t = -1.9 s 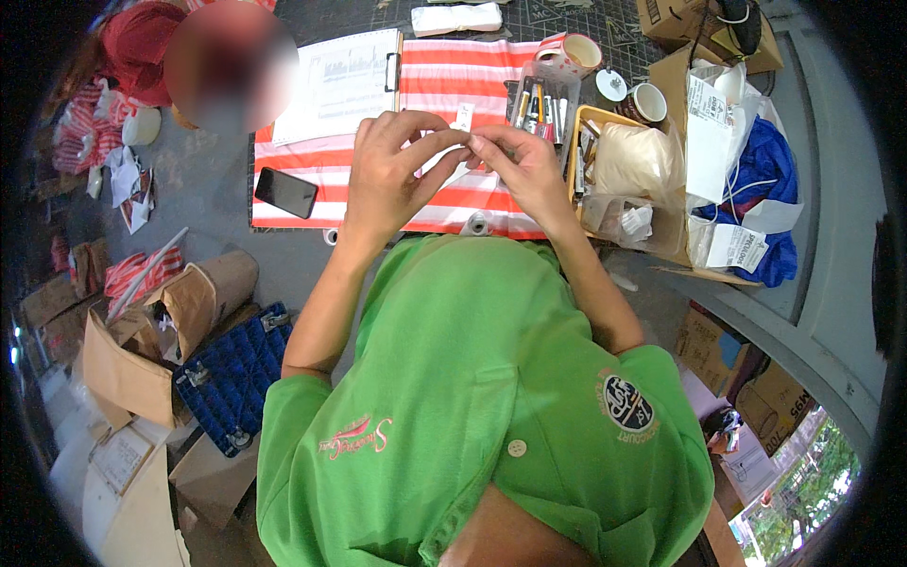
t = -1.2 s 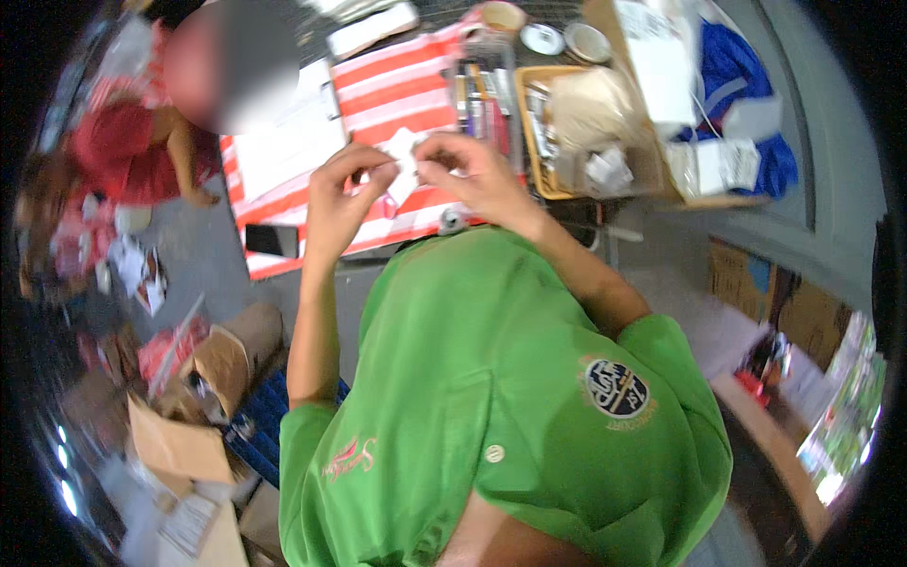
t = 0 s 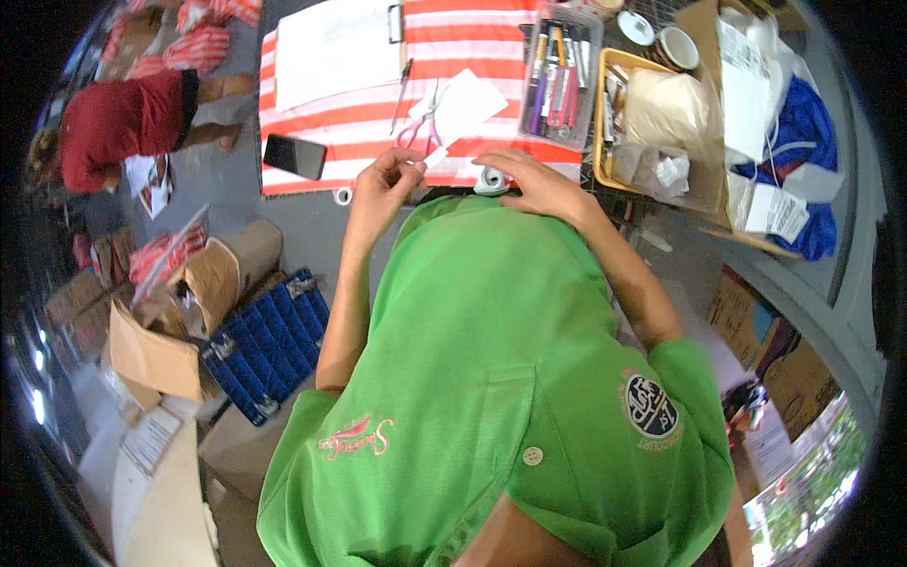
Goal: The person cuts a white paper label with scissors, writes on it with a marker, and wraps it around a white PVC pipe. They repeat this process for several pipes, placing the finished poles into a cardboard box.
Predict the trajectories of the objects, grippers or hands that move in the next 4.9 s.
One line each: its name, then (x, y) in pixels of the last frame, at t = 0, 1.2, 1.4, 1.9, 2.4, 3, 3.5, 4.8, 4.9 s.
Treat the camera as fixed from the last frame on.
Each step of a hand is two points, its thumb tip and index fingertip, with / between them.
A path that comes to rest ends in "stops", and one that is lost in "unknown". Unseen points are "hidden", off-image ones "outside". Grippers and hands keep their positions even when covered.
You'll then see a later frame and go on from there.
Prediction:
small white label strip: (435, 157) (373, 290) (363, 300) (341, 288) (325, 283) (317, 297) (338, 261) (337, 306) (336, 310)
white PVC pipe: (489, 180) (438, 242) (402, 276) (363, 331) (421, 325) (392, 326) (617, 180) (396, 300) (385, 298)
left hand: (418, 166)/(420, 161) (367, 300)/(369, 296) (359, 310)/(360, 305) (336, 300)/(338, 289) (320, 294)/(322, 281) (311, 308)/(315, 297) (337, 272)/(343, 259) (342, 312)/(346, 305) (340, 315)/(344, 308)
right hand: (502, 192)/(487, 159) (446, 220)/(453, 216) (422, 242)/(432, 240) (371, 413)/(384, 398) (342, 432)/(403, 383) (328, 435)/(355, 432) unknown

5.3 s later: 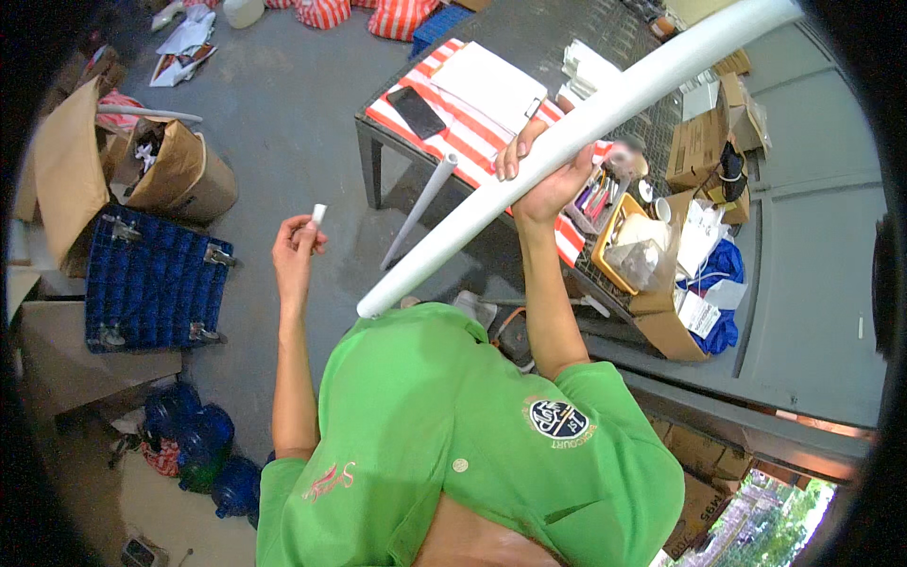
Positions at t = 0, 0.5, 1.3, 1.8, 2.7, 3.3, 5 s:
small white label strip: (317, 214) (426, 126) (441, 113) (445, 120) (456, 138) (435, 171) hidden
white PVC pipe: (531, 167) (470, 134) (458, 121) (458, 117) (463, 130) (440, 160) (121, 319)
left hand: (311, 226)/(312, 221) (400, 136)/(401, 123) (418, 121)/(433, 97) (431, 160)/(435, 133) (461, 151)/(446, 96) (454, 193)/(423, 127) (104, 306)/(94, 313)
right hand: (603, 146)/(557, 95) (553, 108)/(484, 58) (531, 106)/(479, 50) (533, 107)/(476, 56) (565, 122)/(480, 44) (525, 137)/(436, 85) (248, 255)/(254, 238)

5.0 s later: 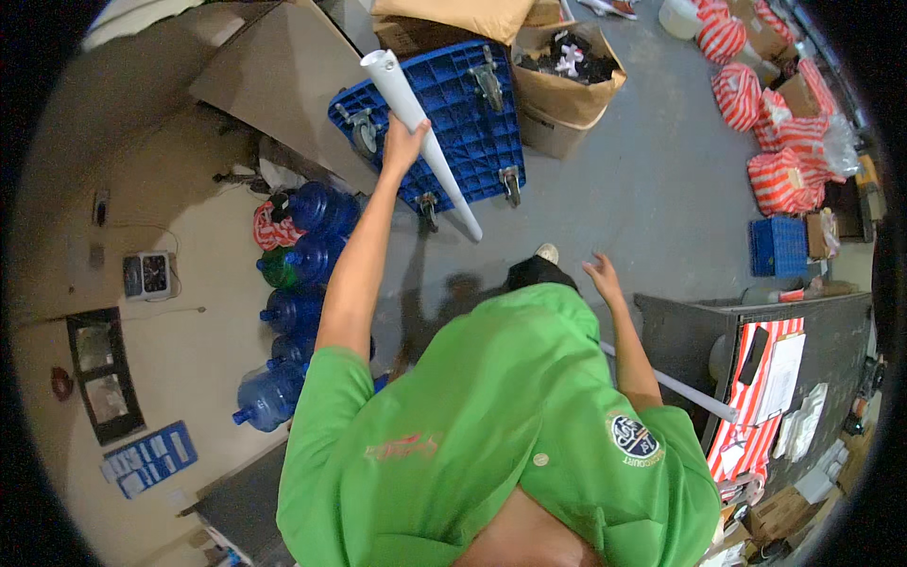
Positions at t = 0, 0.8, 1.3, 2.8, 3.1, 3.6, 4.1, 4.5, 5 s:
white PVC pipe: (432, 156) (419, 146) stops
white PVC pipe: (670, 383) (670, 383) (670, 383) (705, 467) (716, 507) (731, 482) (722, 443) (721, 446) (695, 400)
left hand: (427, 122)/(404, 107) (397, 115)/(389, 118) (417, 128)/(400, 113) (641, 336)/(644, 329) (693, 409)/(717, 405) (704, 425)/(731, 428) (698, 409)/(714, 398) (663, 373)/(683, 357) (638, 360)/(657, 353)
right hand: (579, 263)/(590, 251) (608, 335)/(609, 337) (536, 377)/(538, 383) (709, 459)/(712, 454) outside/(735, 557) outside (743, 515)/(737, 506) (747, 474)/(739, 465) (727, 404)/(720, 407)

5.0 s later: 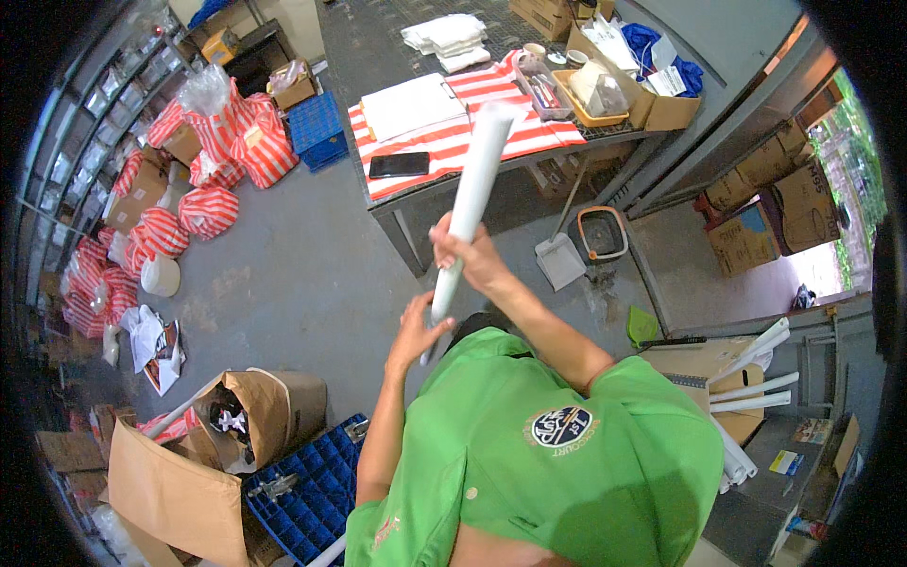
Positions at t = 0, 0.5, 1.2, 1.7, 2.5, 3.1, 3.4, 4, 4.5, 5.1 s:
white PVC pipe: (453, 255) (444, 237) (441, 277) (423, 262) (423, 192) stops
pink-handled scissors: (491, 128) (491, 128) (491, 128) (504, 136) (526, 120) (520, 137) stops
left hand: (450, 320)/(436, 298) (459, 265)/(448, 254) (451, 285)/(437, 280) (446, 266)/(425, 269) (475, 143)/(461, 141) (489, 118)/(481, 117) (496, 116)/(486, 119) (493, 117)/(483, 121) stops
right hand: (431, 236)/(439, 239) (445, 239)/(450, 199) (507, 167)/(496, 141) (512, 161)/(510, 140) (536, 152)/(525, 143) (527, 162)/(507, 153) stops

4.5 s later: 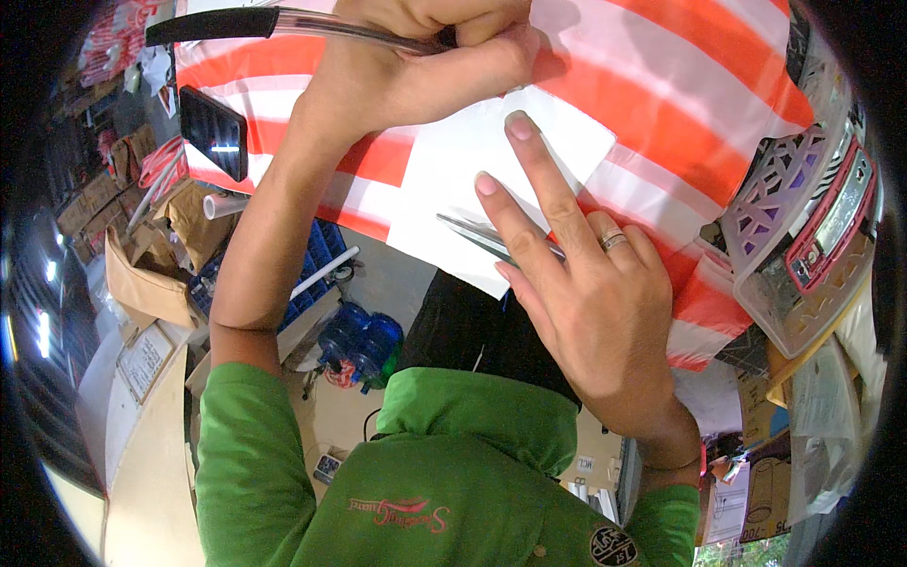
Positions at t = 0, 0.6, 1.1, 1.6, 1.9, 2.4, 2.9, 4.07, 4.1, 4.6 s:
pink-handled scissors: (499, 242) (499, 244) (501, 242) (501, 244) (503, 241) (499, 243) (507, 256) (265, 497) (263, 502) (207, 435)
black ballpoint pen: (333, 28) (419, 38) (344, 35) (346, 49) (350, 60) (350, 61) (368, 6) outside stops
white label paper sheet: (493, 187) (493, 187) (493, 187) (493, 187) (493, 187) (493, 187) (493, 187) (493, 187) (493, 187) (503, 112)
left hand: (521, 35)/(442, 60) (494, 15)/(420, 54) (520, 41)/(436, 62) (532, 44)/(450, 69) (553, 50)/(480, 73) (548, 46)/(464, 75) (512, 15)/(452, 33) (301, 385)/(356, 369) (295, 393)/(351, 377) (268, 353)/(294, 331)
right hand: (527, 273)/(494, 191) (527, 273)/(498, 193) (525, 270)/(495, 188) (525, 268)/(492, 187) (527, 269)/(495, 187) (525, 266)/(491, 187) (528, 261)/(491, 192) (285, 356)/(298, 329) (277, 359)/(289, 330) (488, 129)/(599, 116)

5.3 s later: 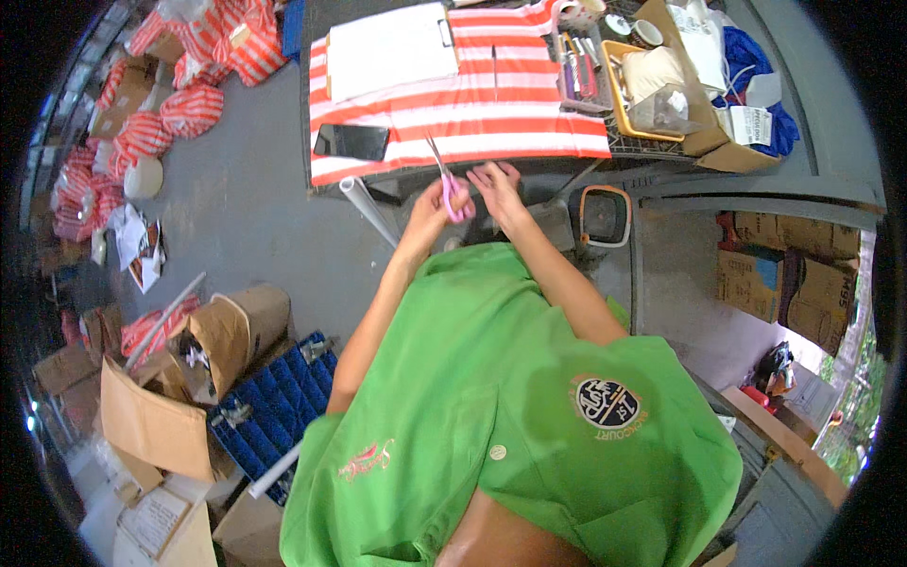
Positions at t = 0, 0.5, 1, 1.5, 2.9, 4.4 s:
pink-handled scissors: (448, 183) (351, 271) (439, 335) (475, 350) (301, 408) (297, 349)
white label paper sheet: hidden hidden (403, 288) (403, 288) (305, 317) (369, 212)
left hand: (462, 189)/(465, 185) (368, 271)/(359, 265) (443, 325)/(443, 326) (474, 337)/(474, 343) (307, 384)/(297, 389) (335, 385)/(282, 360)
right hand: (485, 163)/(497, 161) (518, 226)/(518, 226) (499, 227)/(498, 222) (454, 290)/(448, 282) (311, 325)/(292, 296) (352, 215)/(315, 211)

